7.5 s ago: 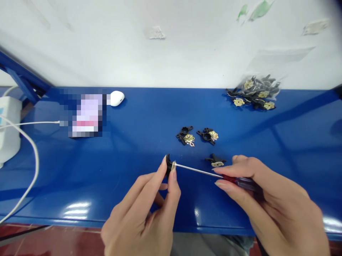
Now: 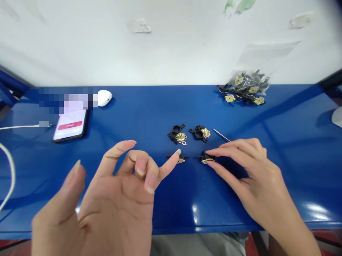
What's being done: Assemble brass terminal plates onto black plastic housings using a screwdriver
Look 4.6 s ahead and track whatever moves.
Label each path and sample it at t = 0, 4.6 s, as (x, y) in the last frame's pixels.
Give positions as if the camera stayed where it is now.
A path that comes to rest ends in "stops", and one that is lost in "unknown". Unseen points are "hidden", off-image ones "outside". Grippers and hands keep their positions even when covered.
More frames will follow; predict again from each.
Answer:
red-handled screwdriver: (238, 147) (230, 137)

